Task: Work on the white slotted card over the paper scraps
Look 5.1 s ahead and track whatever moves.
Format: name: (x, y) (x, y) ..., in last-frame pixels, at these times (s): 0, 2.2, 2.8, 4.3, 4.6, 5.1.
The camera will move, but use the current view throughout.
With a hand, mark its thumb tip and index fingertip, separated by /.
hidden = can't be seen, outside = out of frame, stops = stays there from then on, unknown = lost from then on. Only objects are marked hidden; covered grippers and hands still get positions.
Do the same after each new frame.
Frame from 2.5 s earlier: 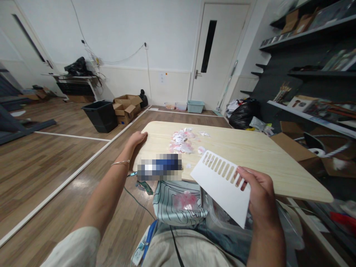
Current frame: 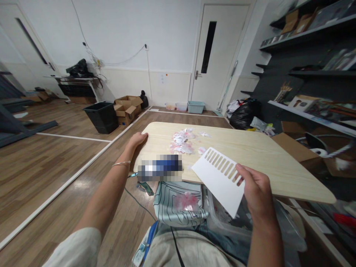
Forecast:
white slotted card: (221, 178) hidden (220, 187) (235, 176) (232, 181) (229, 179)

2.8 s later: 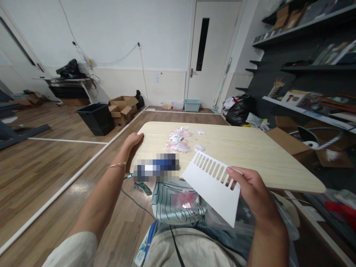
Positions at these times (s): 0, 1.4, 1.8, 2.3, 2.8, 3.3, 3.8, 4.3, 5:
white slotted card: (215, 184) (229, 172) (226, 177) (223, 175) (240, 185) (260, 207) (228, 173) (223, 173) (223, 185)
right hand: (223, 166)/(230, 184) (245, 154)/(247, 177) (240, 156)/(248, 181) (237, 155)/(243, 179) (256, 164)/(260, 191) (273, 180)/(269, 197) (241, 158)/(245, 181) (235, 164)/(242, 182) (234, 171)/(241, 188)

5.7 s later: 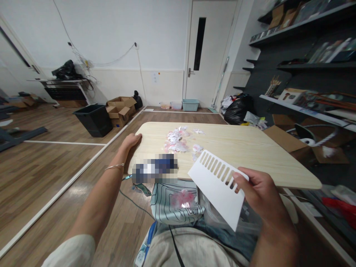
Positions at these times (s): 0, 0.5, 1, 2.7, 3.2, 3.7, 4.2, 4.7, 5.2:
white slotted card: (219, 185) (222, 193) (228, 177) (243, 189) (235, 184) (228, 179) (222, 175) (219, 177) (222, 179)
right hand: (228, 171)/(237, 188) (228, 176)/(240, 194) (240, 164)/(244, 180) (252, 170)/(258, 191) unknown

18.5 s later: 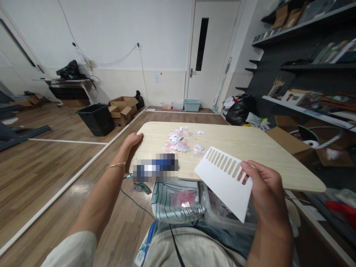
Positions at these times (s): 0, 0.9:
right hand: (238, 160)/(247, 180) (243, 156)/(250, 178)

